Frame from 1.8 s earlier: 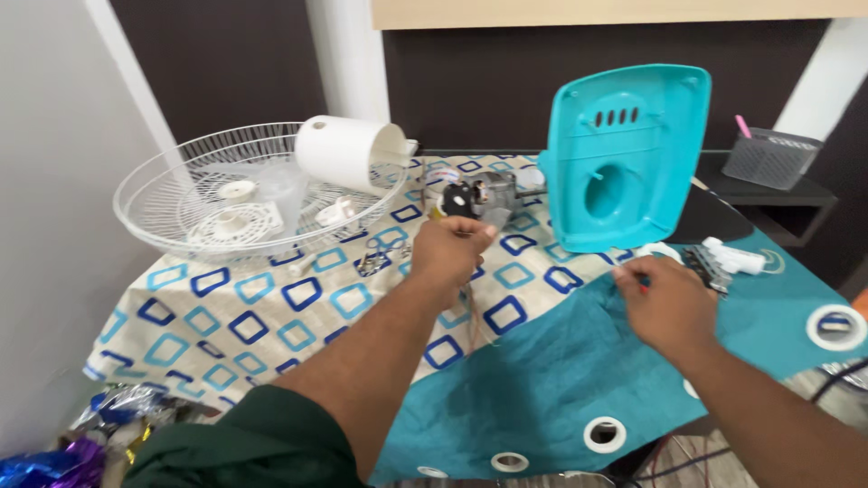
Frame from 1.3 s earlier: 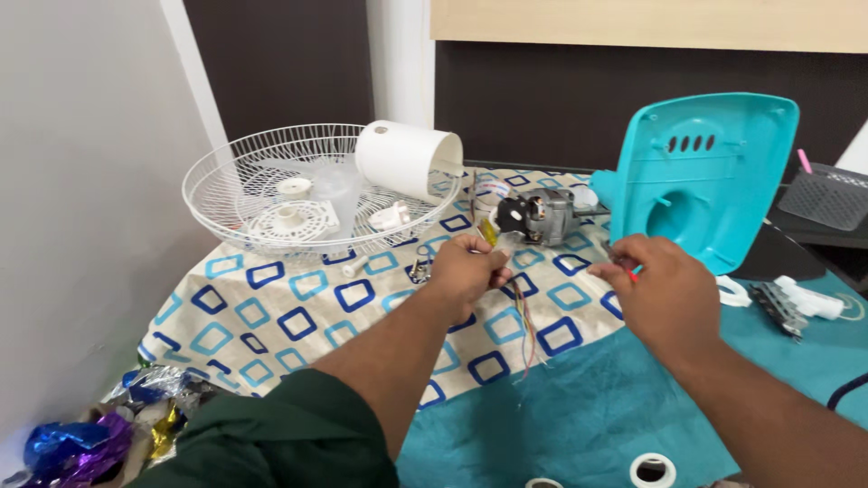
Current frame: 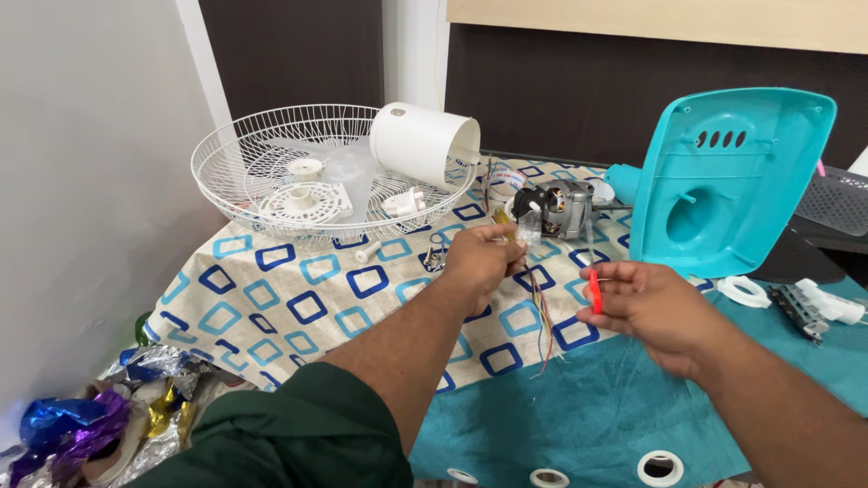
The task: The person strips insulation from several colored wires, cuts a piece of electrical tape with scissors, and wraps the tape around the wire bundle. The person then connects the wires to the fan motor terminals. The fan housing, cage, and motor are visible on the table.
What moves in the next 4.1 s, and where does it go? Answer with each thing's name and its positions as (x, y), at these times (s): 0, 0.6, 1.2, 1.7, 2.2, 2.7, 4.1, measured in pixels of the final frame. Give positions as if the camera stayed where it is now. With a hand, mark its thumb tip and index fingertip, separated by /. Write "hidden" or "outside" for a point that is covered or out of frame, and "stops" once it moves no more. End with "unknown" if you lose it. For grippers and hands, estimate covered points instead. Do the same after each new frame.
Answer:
red-handled scissors: (594, 286) (547, 294) (543, 289) (543, 292) (550, 287) (550, 284) (584, 276)
piece of clear tape: (528, 230) (535, 228) (538, 230) (537, 233) (541, 239) (541, 244) hidden
piece of clear tape: hidden hidden hidden hidden hidden (550, 236) (578, 248)
left hand: (525, 246)/(518, 231) (530, 241)/(530, 254) (533, 244)/(534, 259) (533, 246)/(532, 261) (538, 251)/(534, 268) (538, 257)/(537, 271) (533, 262)/(533, 275)
right hand: (593, 293)/(585, 277) (552, 290)/(541, 308) (537, 288)/(536, 305) (534, 298)/(535, 312) (541, 290)/(544, 304) (539, 284)/(546, 305) (574, 269)/(580, 287)

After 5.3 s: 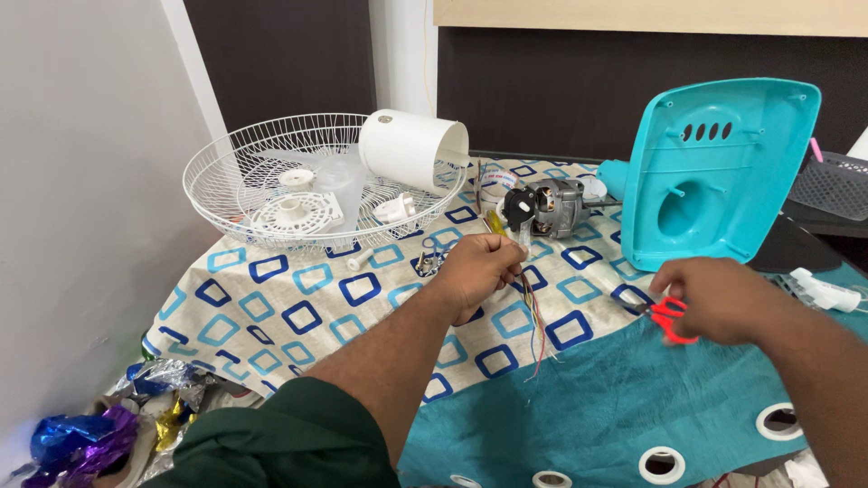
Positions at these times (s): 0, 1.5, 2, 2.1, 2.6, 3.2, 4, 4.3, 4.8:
red-handled scissors: (660, 314) (660, 297) (671, 297) stops
bundle of colored wires: (530, 298) (530, 298) (530, 298) (530, 298) (559, 307) (526, 293) (473, 316) (464, 312) (457, 306)
piece of clear tape: (522, 241) (529, 272) (591, 304) (593, 311) (593, 325) (592, 332) (510, 336) (496, 334) (490, 328)
piece of clear tape: (625, 298) (617, 281) hidden hidden hidden hidden hidden hidden hidden
left hand: (526, 252)/(524, 266) (528, 266)/(527, 264) (590, 313)/(583, 317) (591, 311)/(582, 317) (550, 275)/(509, 276) (511, 282)/(503, 296) (490, 319)/(493, 322) (486, 326)/(487, 323) (484, 326)/(474, 319)
right hand: (671, 343)/(658, 294) (681, 294)/(675, 282) (598, 289)/(581, 300) (607, 292)/(590, 305) (593, 312)/(582, 314) (595, 321)/(586, 319) (526, 336)/(525, 333) (506, 331)/(505, 332) (498, 327)/(496, 333)

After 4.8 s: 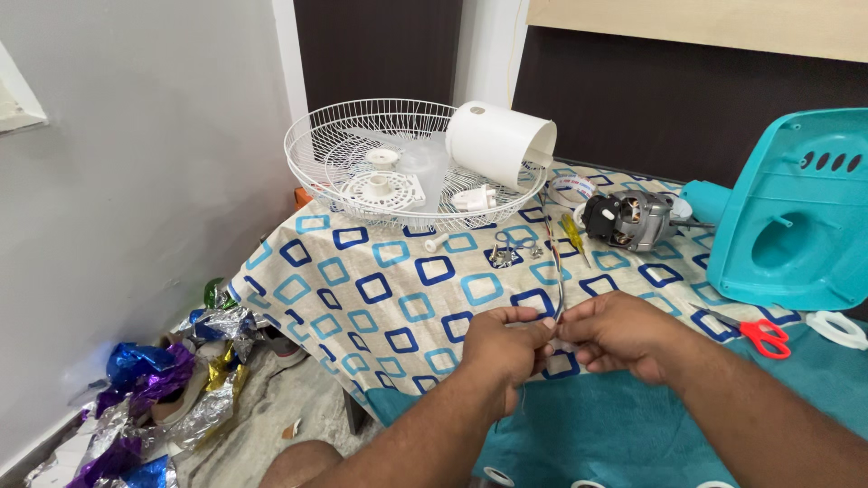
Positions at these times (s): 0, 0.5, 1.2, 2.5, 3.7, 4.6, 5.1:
bundle of colored wires: (560, 296) (570, 294) (584, 293) (601, 293) (598, 290) (596, 283) (603, 285)
left hand: (551, 326)/(540, 318) (558, 324)/(556, 323) (556, 319)/(557, 311) (563, 309)/(566, 326) (560, 318)/(554, 312) (547, 306)/(545, 319) (552, 320)/(551, 325)
right hand: (562, 330)/(558, 336) (567, 324)/(571, 331) (579, 318)/(566, 320) (573, 312)/(559, 315) (566, 310)/(555, 311) (559, 314)/(557, 330) (564, 318)/(565, 333)

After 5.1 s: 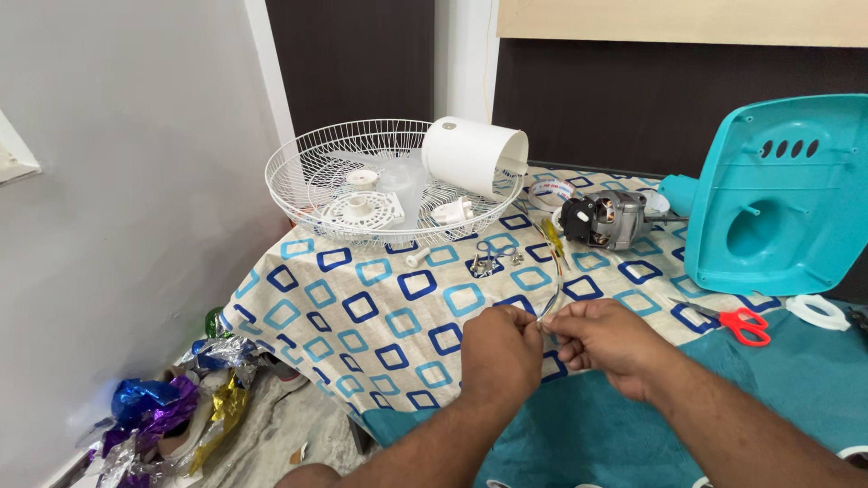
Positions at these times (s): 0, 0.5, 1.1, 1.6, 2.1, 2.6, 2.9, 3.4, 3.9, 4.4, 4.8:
piece of clear tape: (542, 323) (544, 315) (540, 316) (540, 311) (543, 307) (547, 303) (550, 308) (551, 315) (549, 309) (542, 315) (551, 311)
left hand: (534, 324)/(534, 329) (534, 317)/(530, 321) (533, 319)/(530, 323) (540, 319)/(535, 326) (547, 326)/(542, 330) (546, 312)/(551, 326) (546, 313)/(544, 330) (549, 309)/(548, 321) (543, 309)/(538, 321) (539, 317)/(530, 323) (543, 316)/(535, 321)
right hand: (548, 321)/(551, 336) (559, 306)/(546, 323) (550, 313)/(542, 322) (547, 307)/(537, 313) (545, 309)/(532, 316) (565, 286)/(546, 285) (566, 297)/(541, 283) (564, 307)/(540, 286) (557, 306)/(555, 318) (551, 307)/(542, 324) (554, 308)/(545, 320)

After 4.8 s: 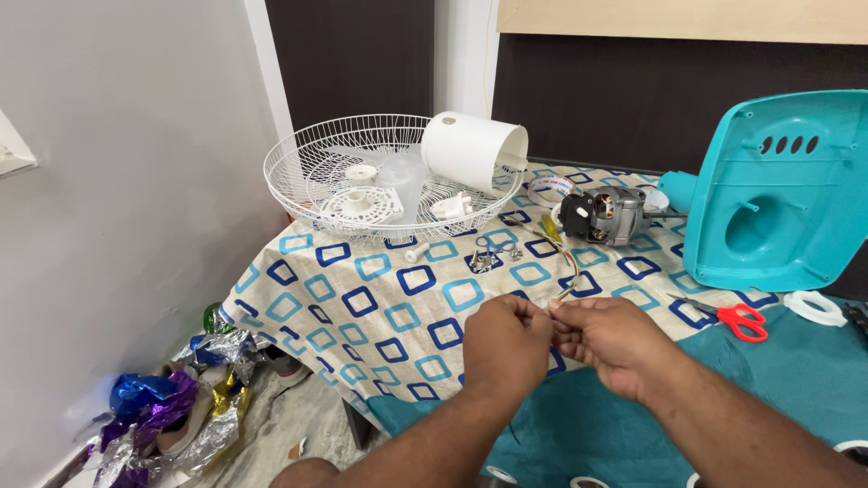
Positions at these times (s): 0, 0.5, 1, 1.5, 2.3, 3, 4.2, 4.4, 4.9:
bundle of colored wires: (572, 285) (572, 283) (565, 280) (567, 283) (574, 281) (571, 278) (582, 308) (600, 316) (606, 316)
piece of clear tape: (552, 308) (552, 309) (548, 305) (546, 306) (553, 301) (553, 301) (573, 329) (597, 334) (604, 327)
left hand: (544, 313)/(536, 317) (545, 313)/(541, 326) (542, 306)/(548, 315) (547, 314)/(543, 322) (547, 302)/(550, 319) (553, 305)/(544, 311) (567, 338)/(577, 351) (587, 350)/(601, 355) (598, 339)/(606, 341)
right hand: (554, 304)/(546, 317) (556, 308)/(555, 326) (560, 304)/(541, 307) (554, 303)/(545, 307) (568, 292)/(541, 292) (559, 292)/(540, 305) (629, 314)/(619, 321) (654, 343)/(644, 353) (670, 310)/(679, 287)

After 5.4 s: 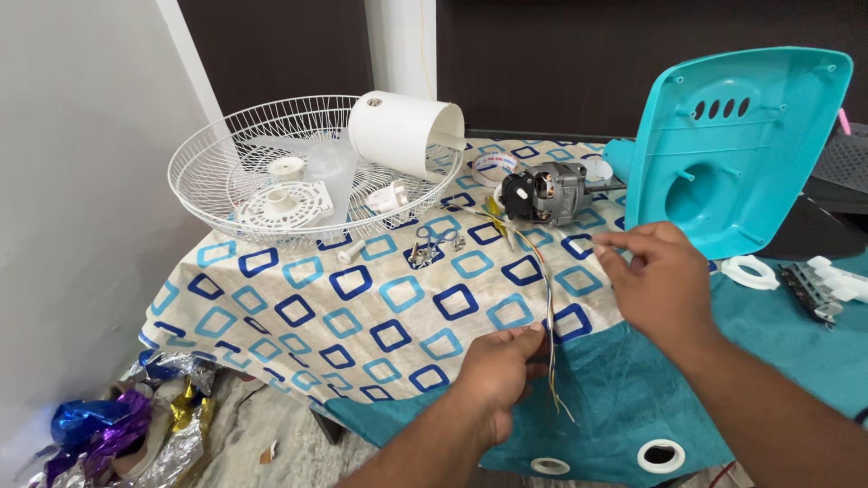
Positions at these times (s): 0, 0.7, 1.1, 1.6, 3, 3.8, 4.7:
piece of clear tape: (549, 304) (553, 317) (544, 324) (551, 329) (554, 325) stops
piece of clear tape: (602, 245) (594, 360) (572, 363) (551, 368) stops
left hand: (539, 327)/(550, 342) (547, 375)/(573, 385) (539, 364)/(549, 372) (538, 370)/(546, 372) (542, 377)/(550, 368) (546, 380)/(551, 398) (549, 382)/(543, 388)
right hand: (600, 253)/(600, 236) (606, 372)/(599, 371) (583, 378)/(585, 375) (568, 378)/(564, 373) (559, 349)/(556, 357) (558, 352)/(556, 360) (561, 356)/(569, 356)

